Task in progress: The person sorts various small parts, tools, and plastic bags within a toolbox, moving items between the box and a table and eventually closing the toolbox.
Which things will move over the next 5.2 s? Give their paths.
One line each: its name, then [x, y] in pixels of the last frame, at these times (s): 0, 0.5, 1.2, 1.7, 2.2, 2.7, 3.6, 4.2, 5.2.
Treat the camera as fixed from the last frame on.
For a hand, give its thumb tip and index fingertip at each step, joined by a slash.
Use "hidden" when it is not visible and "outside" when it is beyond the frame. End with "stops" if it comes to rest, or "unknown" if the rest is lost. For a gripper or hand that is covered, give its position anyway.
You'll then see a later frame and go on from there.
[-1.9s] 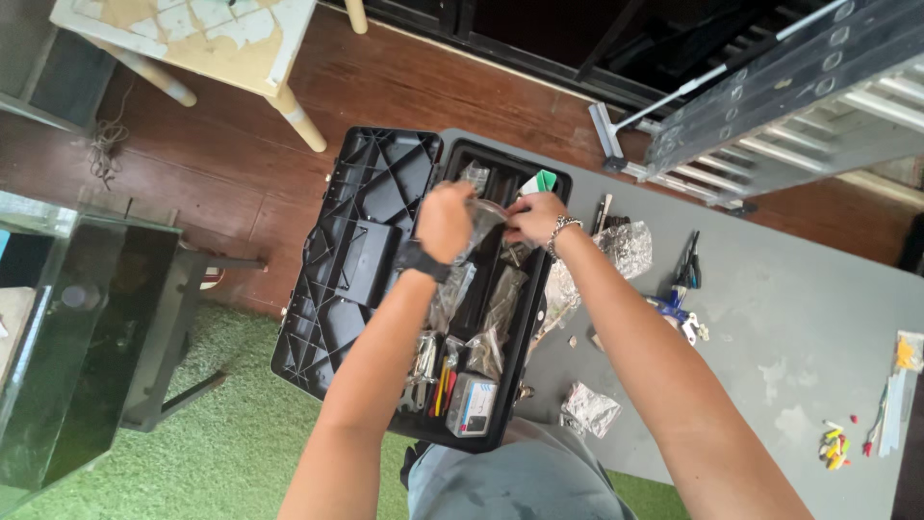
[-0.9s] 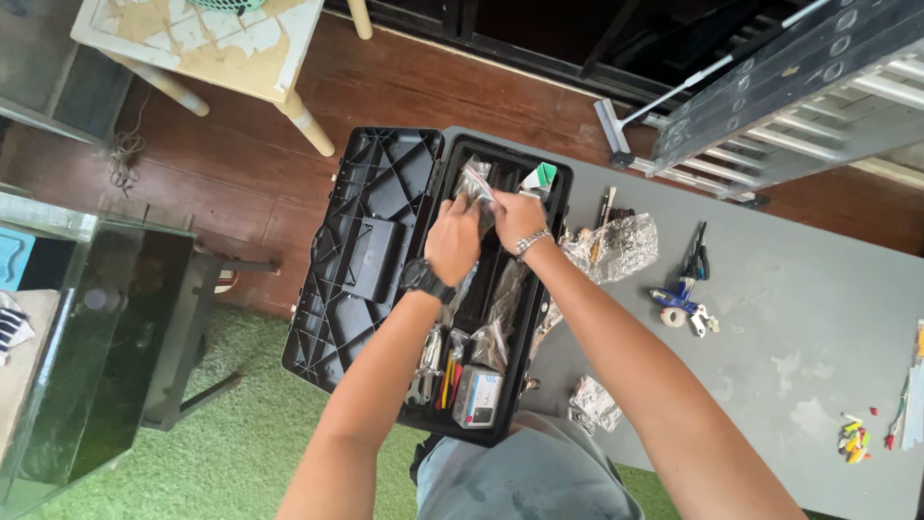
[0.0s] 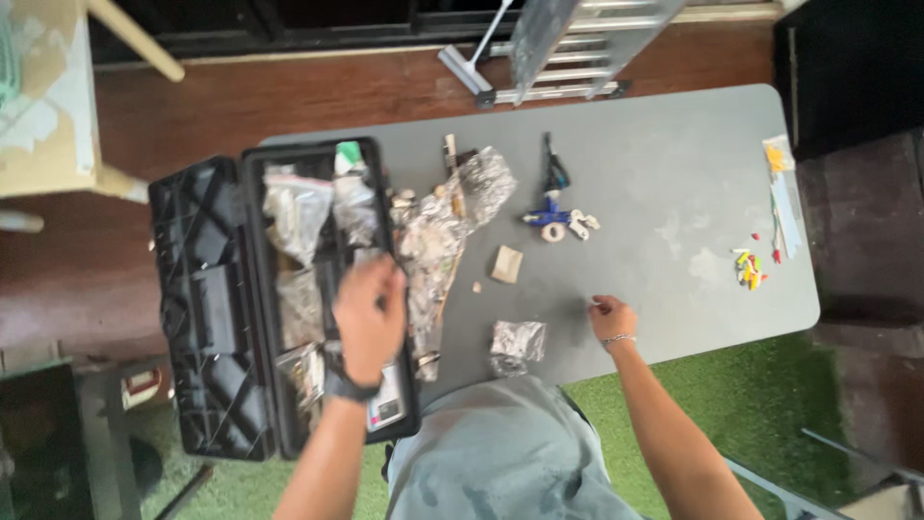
small white and metal hooks: [582, 224] [564, 226] [569, 252] [577, 276] [305, 184] [280, 165] [313, 177] [313, 176] [289, 188]
small metal fitting: hidden hidden [576, 248] [582, 256] [555, 252] [356, 192] [306, 174] [304, 180] hidden
left hand: [397, 276]/[389, 264] [539, 366]/[530, 346] [568, 268]/[577, 247] [579, 283]/[572, 277] [310, 186]/[300, 188] [278, 171]/[267, 170] [307, 197]/[305, 193] [329, 208]/[316, 198] [451, 281]/[433, 253]
right hand: [590, 302]/[595, 297] [562, 240]/[565, 215] [578, 254]/[572, 249] [585, 255]/[580, 251] [559, 247]/[553, 243] [362, 196]/[358, 187] [326, 181]/[308, 167] [323, 191]/[305, 185] [528, 237]/[531, 205]

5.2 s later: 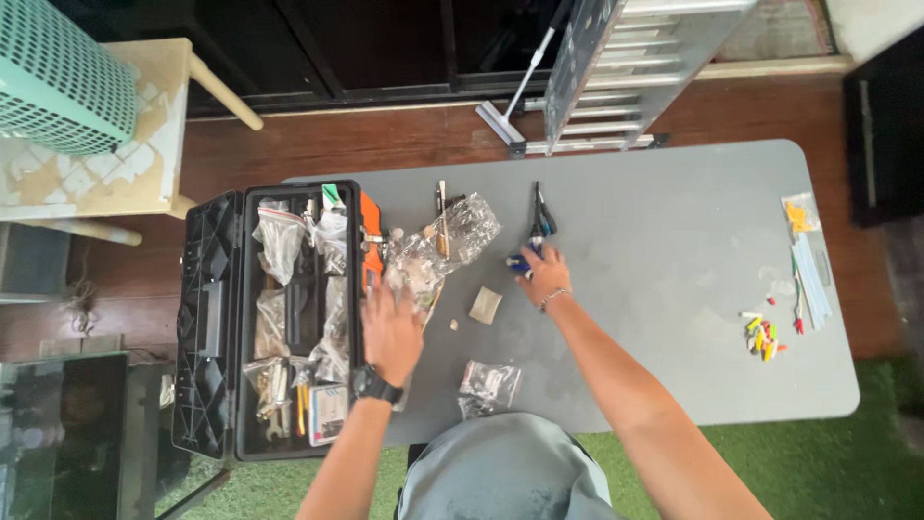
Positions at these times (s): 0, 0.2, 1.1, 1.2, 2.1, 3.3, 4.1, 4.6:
white tape roll: [528, 282] [529, 282] [530, 305] [520, 311] [314, 366] [319, 348] stops
small clear bag of dark parts: [491, 384] [491, 384] [491, 384] [491, 384] [491, 384] [497, 386] [497, 366] [519, 355]
flat beige square packet: [485, 305] [485, 305] [454, 302] [442, 302] [430, 316] stops
left hand: [420, 313]/[404, 286] [482, 346]/[473, 318] [446, 310]/[446, 308] [433, 309]/[425, 303] [332, 371]/[314, 346] [479, 393]/[479, 379] [466, 371]/[462, 373] [477, 416]/[469, 391]
right hand: [519, 279]/[524, 249] [520, 290]/[524, 252] [534, 307]/[534, 299] [525, 315]/[523, 299] [479, 372]/[472, 355] [508, 368]/[502, 370] [531, 357]/[525, 360] [527, 358]/[522, 346]

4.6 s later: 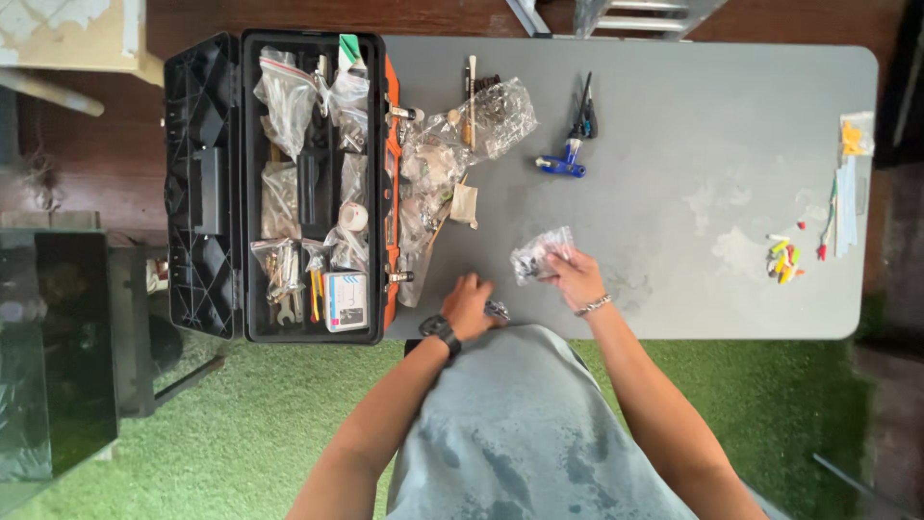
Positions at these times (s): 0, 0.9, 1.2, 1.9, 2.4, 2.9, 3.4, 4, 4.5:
small clear bag of dark parts: [541, 256] [522, 246] [515, 237] [466, 214] [448, 208] [470, 165] [414, 121] hidden hidden
tiny clear bag of metal parts: [495, 311] [497, 248] hidden hidden hidden hidden hidden hidden hidden
black toolbox tray: [313, 188] [313, 188] [313, 188] [313, 188] [313, 188] [321, 188] [200, 188] [197, 194] [208, 198]
left hand: [497, 309]/[491, 284] [518, 262]/[510, 252] [553, 274]/[552, 254] [438, 238]/[430, 229] [406, 212]/[426, 209] [316, 169]/[295, 148] [182, 170]/[159, 145] [179, 177]/[146, 157] [193, 180]/[161, 157]
right hand: [551, 258]/[546, 246] [555, 254]/[538, 240] [542, 245]/[522, 240] [454, 218]/[454, 203] [411, 246]/[406, 201] [434, 182]/[441, 146] [391, 139]/[383, 105] [329, 301]/[313, 293] [360, 295]/[358, 290]

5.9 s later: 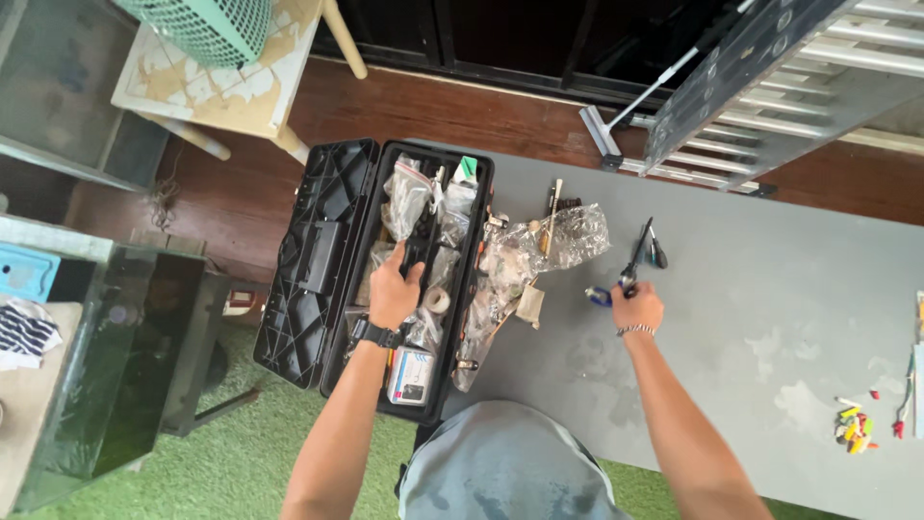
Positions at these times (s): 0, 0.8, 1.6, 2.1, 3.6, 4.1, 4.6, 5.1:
blue T-handle screwdriver: [628, 280] [614, 323] [608, 316] [584, 349] [339, 334] [339, 331] [343, 325] [397, 307]
black and teal hand tool: [657, 251] [657, 251] [658, 246] [648, 251] [463, 212] [469, 244] [461, 238] [453, 275]
left hand: [419, 266]/[407, 243] [594, 317]/[586, 305] [613, 331]/[603, 315] [591, 367]/[583, 344] [375, 340]/[375, 312] [378, 341]/[379, 311] [379, 333]/[382, 304] [430, 304]/[428, 277]
right hand: [616, 284]/[632, 291] [601, 333]/[612, 339] [648, 250]/[662, 250] [639, 257]/[656, 256] [471, 214]/[478, 209] [475, 240]/[487, 231] [471, 237]/[477, 227] [469, 279]/[472, 268]

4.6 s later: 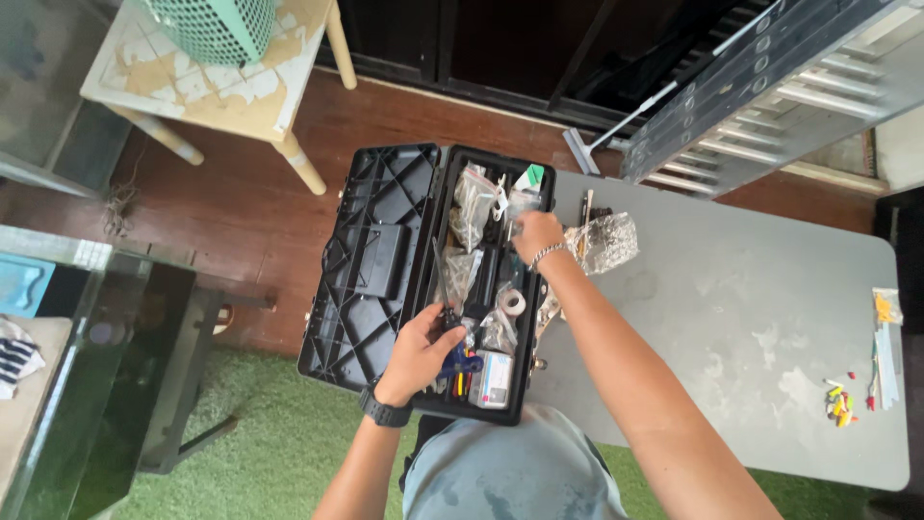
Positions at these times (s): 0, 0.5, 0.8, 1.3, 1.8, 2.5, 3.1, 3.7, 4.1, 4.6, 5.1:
blue T-handle screwdriver: [450, 321] [499, 299] [487, 312] [447, 331] [488, 206] [468, 219] [467, 213] stops
black and teal hand tool: [515, 238] [515, 273] [513, 261] stops
large crumpled clear plastic bag: [589, 253] [589, 253] [589, 253] [589, 253] [589, 253] [589, 253] [589, 253] [589, 253] [580, 249] [579, 262] [555, 285]
left hand: [461, 331]/[456, 303] [513, 300]/[503, 274] [494, 318]/[482, 288] [454, 327]/[447, 292] [491, 240]/[498, 252] [460, 230]/[458, 225] [462, 229]/[457, 207] [458, 235]/[453, 216] [470, 230]/[457, 224] [603, 290]/[596, 263] [582, 316]/[590, 283]
right hand: [516, 238]/[521, 228] [521, 278]/[522, 267] [510, 327]/[508, 292] [517, 303]/[517, 283] [493, 284]/[495, 290] [461, 264]/[462, 264] [475, 213]/[469, 194] [498, 226]/[492, 207] [597, 242]/[649, 217] [614, 263]/[611, 263] [588, 283]/[585, 287]

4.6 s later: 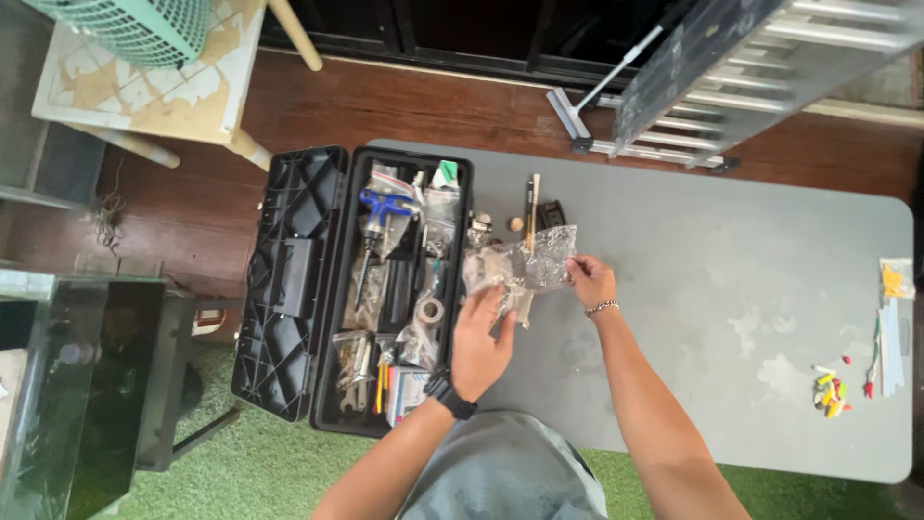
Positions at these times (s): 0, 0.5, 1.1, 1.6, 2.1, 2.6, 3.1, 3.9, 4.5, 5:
large crumpled clear plastic bag: [513, 270] [496, 291] [482, 293] [486, 295] [476, 323] [489, 323] [484, 336] [501, 354] stops
black rectangular bit holder: [550, 217] [550, 217] [561, 244] [468, 210] [439, 187] [440, 197] stops
marker and yellow craft knife: [531, 211] [531, 211] [531, 211] [531, 211] [531, 211] [531, 211] [529, 206] [590, 285] [448, 296] [347, 371]
small round beige piece: [515, 224] [515, 224] [515, 224] [515, 224] [515, 224] [515, 224] [515, 224] [451, 267] [379, 314] [312, 372]
left hand: [512, 312]/[501, 284] [522, 326]/[529, 290] [512, 290]/[514, 265] [547, 316]/[525, 272] [445, 365]/[435, 341] [482, 389]/[483, 366] [497, 418]/[496, 391] [517, 222]/[516, 220] [389, 322]/[377, 302] [320, 381]/[311, 361]
right hand: [569, 261]/[567, 261] [540, 284]/[540, 287] [557, 250]/[584, 226] [455, 228]/[474, 199] [433, 200]/[457, 175] [495, 326]/[510, 302] [521, 225]/[538, 223] [584, 305]/[586, 305] [460, 320]/[460, 317] [365, 377]/[371, 374]

